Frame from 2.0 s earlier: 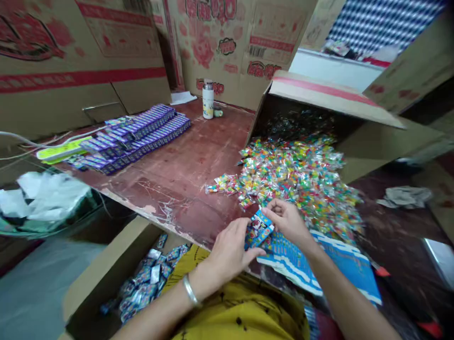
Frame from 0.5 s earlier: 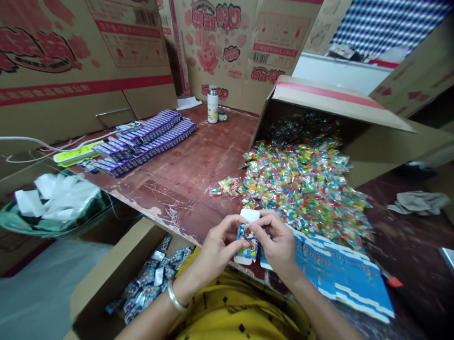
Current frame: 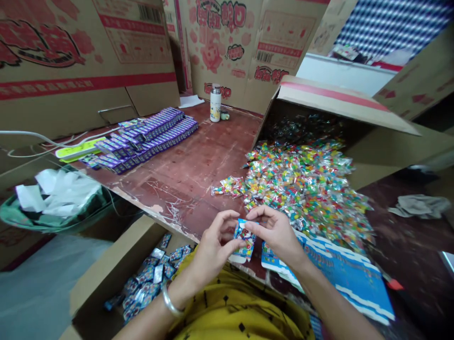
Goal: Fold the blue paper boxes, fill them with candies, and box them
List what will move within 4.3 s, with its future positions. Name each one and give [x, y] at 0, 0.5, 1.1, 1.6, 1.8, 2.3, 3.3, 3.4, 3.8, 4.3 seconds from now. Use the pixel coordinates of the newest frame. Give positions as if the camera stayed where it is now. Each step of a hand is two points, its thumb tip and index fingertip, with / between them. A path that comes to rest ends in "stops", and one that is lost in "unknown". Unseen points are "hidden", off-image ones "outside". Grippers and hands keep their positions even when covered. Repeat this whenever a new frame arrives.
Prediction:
small blue paper candy box: [244, 241] [237, 247] [224, 221] [238, 226] [241, 226] [244, 236] [215, 233] [185, 235] hidden hidden
fanned stack of flat blue boxes: [331, 274] [331, 274] [331, 274] [331, 274] [331, 274] [331, 274] [331, 274] [331, 274] [319, 267] [315, 259]
left hand: [246, 241]/[240, 218] [238, 239]/[233, 224] [223, 227]/[223, 221] [239, 234]/[238, 223] [239, 232]/[230, 205] [245, 237]/[242, 223] [213, 233]/[217, 218] [185, 240]/[192, 224] [244, 259]/[250, 236] [253, 257]/[262, 240]
right hand: [247, 224]/[251, 220] [251, 226]/[247, 226] [255, 201]/[253, 201] [246, 212]/[241, 216] [247, 215]/[241, 205] [247, 221]/[244, 225] [270, 240]/[268, 217] [305, 245]/[310, 221] [300, 259]/[322, 245] [271, 251]/[278, 227]

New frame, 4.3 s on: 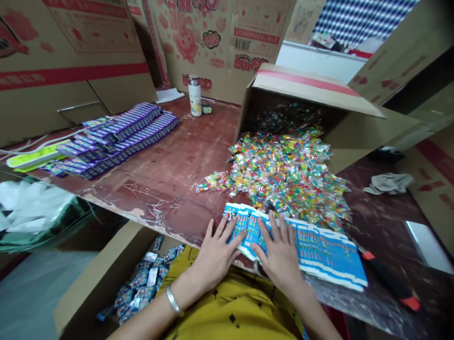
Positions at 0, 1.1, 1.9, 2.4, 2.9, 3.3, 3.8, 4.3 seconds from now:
small blue paper candy box: hidden [225, 218] [228, 221] [224, 233] [225, 230] [224, 241] [222, 240] [214, 229]
left hand: [239, 250]/[248, 232] [227, 246]/[232, 234] [230, 235]/[223, 214] [226, 239]/[234, 228] [222, 231]/[217, 210] [223, 234]/[214, 220] [221, 236]/[216, 212] [207, 222]/[195, 222]
right hand: [257, 241]/[263, 217] [227, 210]/[223, 203] [231, 202]/[233, 207] [230, 240]/[236, 230] [232, 221]/[230, 210] [230, 221]/[235, 215] [224, 215]/[231, 221] [247, 187]/[247, 182]

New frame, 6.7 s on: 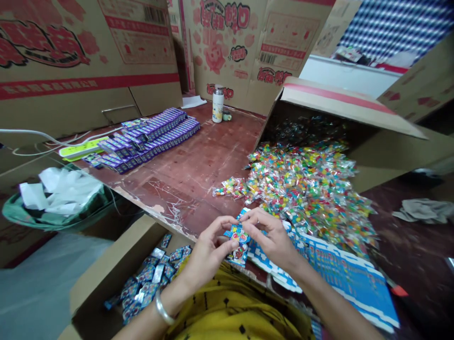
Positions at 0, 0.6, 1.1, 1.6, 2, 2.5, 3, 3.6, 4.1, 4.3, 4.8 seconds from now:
small blue paper candy box: hidden [238, 228] [239, 226] [239, 228] [242, 227] [247, 236] [242, 245] [236, 248] [215, 212] [221, 217] [238, 225]
clear packet of colorful candies: hidden hidden hidden hidden hidden hidden hidden hidden hidden [264, 198] [255, 214]
left hand: [241, 241]/[240, 223] [229, 245]/[229, 223] [237, 244]/[235, 223] [247, 237]/[251, 216] [243, 231]/[249, 226] [248, 237]/[244, 218] [243, 237]/[233, 220] [239, 241]/[238, 225] [219, 222]/[216, 208] [224, 223]/[225, 214] [233, 235]/[237, 224]
right hand: [244, 227]/[243, 234] [247, 214]/[250, 211] [247, 212]/[245, 209] [249, 231]/[244, 212] [254, 225]/[257, 212] [251, 221]/[251, 216] [243, 221]/[249, 222] [243, 235]/[241, 233] [265, 210]/[258, 206] [265, 201]/[261, 198] [262, 209]/[257, 212]

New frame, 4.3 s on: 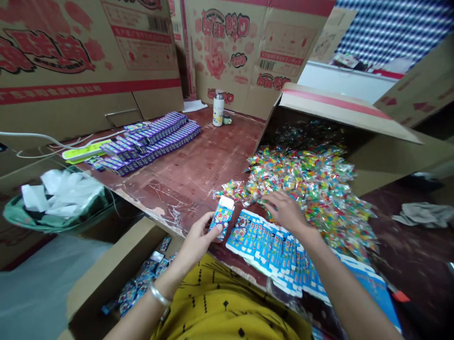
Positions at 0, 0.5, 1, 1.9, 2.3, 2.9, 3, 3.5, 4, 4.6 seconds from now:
small blue paper candy box: [221, 219] [238, 227] [245, 231] [243, 239] [241, 239] hidden hidden hidden hidden hidden
clear packet of colorful candies: [264, 201] [255, 217] hidden hidden hidden hidden hidden hidden hidden hidden
left hand: [225, 226]/[226, 216] [233, 238]/[238, 227] [249, 243]/[243, 227] [243, 236]/[232, 219] [240, 240]/[236, 215] [196, 248]/[202, 230] [225, 248]/[226, 226] [238, 247]/[236, 217] [248, 236]/[251, 215] [243, 233]/[236, 214]
right hand: [265, 203]/[261, 201] [261, 212]/[257, 215] [248, 217]/[247, 222] [243, 221]/[246, 223] [242, 218]/[246, 225] [258, 212]/[259, 217] [251, 214]/[252, 212] [247, 214]/[246, 208] [253, 224]/[246, 212] [252, 226]/[257, 213]

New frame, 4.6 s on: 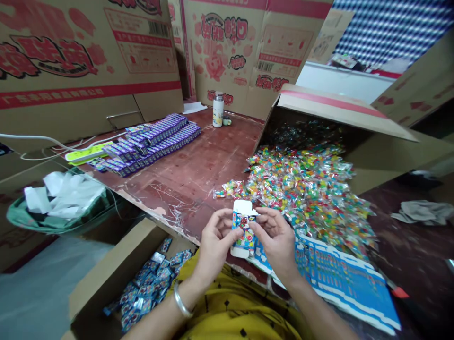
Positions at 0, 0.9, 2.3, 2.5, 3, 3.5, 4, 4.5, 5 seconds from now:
small blue paper candy box: [243, 230] [241, 237] [198, 203] [206, 203] [233, 195] [242, 195] [253, 200] [255, 202] [255, 208]
left hand: [243, 232]/[236, 214] [242, 233]/[236, 217] [201, 208]/[200, 200] [208, 206]/[208, 202] [236, 207]/[236, 198] [242, 206]/[238, 190] [255, 200]/[253, 192] [257, 201]/[249, 193] [256, 205]/[255, 200]
right hand: [252, 225]/[256, 213] [245, 219]/[249, 220] [226, 193]/[224, 186] [230, 191]/[230, 188] [237, 187]/[236, 184] [247, 186]/[244, 181] [255, 198]/[255, 192] [259, 194]/[259, 185] [261, 200]/[260, 199]

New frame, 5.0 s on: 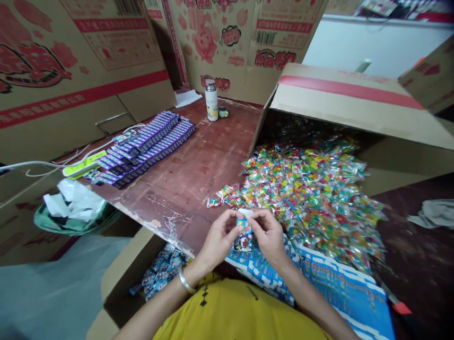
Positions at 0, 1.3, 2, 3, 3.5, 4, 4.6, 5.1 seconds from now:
small blue paper candy box: hidden [237, 241] [242, 232] [243, 223] [246, 233] [243, 236] [236, 231] [230, 220]
clear packet of colorful candies: hidden hidden hidden hidden hidden hidden [249, 200] [258, 196]
left hand: [245, 228]/[244, 221] [171, 261]/[179, 257] [244, 252]/[236, 223] [241, 223]/[233, 205] [246, 229]/[241, 216] [244, 233]/[242, 214] [232, 224]/[221, 221] [227, 229]/[231, 221]
right hand: [251, 220]/[251, 217] [254, 219]/[253, 223] [246, 218]/[246, 222] [249, 221]/[252, 207] [253, 218]/[255, 218] [248, 217]/[250, 220] [248, 205]/[248, 198] [256, 199]/[255, 186]

